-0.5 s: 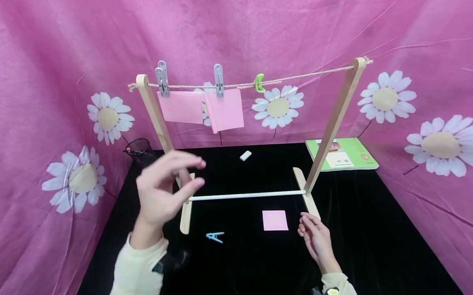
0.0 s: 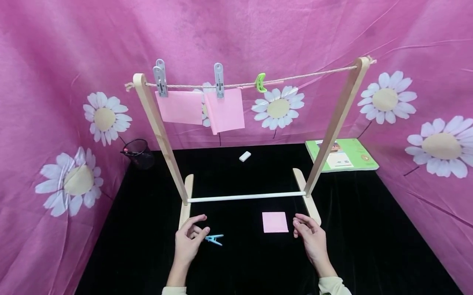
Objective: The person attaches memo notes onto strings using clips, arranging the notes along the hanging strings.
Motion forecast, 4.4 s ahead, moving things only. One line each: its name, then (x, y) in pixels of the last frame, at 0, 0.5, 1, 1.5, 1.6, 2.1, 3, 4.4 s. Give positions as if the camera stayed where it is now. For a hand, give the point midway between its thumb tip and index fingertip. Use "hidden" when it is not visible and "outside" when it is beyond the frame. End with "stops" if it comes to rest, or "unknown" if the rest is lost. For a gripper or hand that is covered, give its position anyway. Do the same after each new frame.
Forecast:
light blue clothespin: (214, 239) (214, 239) (214, 239) (217, 238) (217, 237) (212, 227) (279, 142) (312, 60)
pink memo note: (275, 222) (275, 222) (275, 222) (274, 222) (273, 224) (273, 226) (288, 187) (298, 106)
left hand: (209, 225) (212, 229) (221, 238) (224, 242) (223, 240) (217, 229) (284, 140) (319, 51)
right hand: (301, 222) (300, 222) (295, 223) (290, 224) (290, 224) (291, 228) (307, 188) (319, 100)

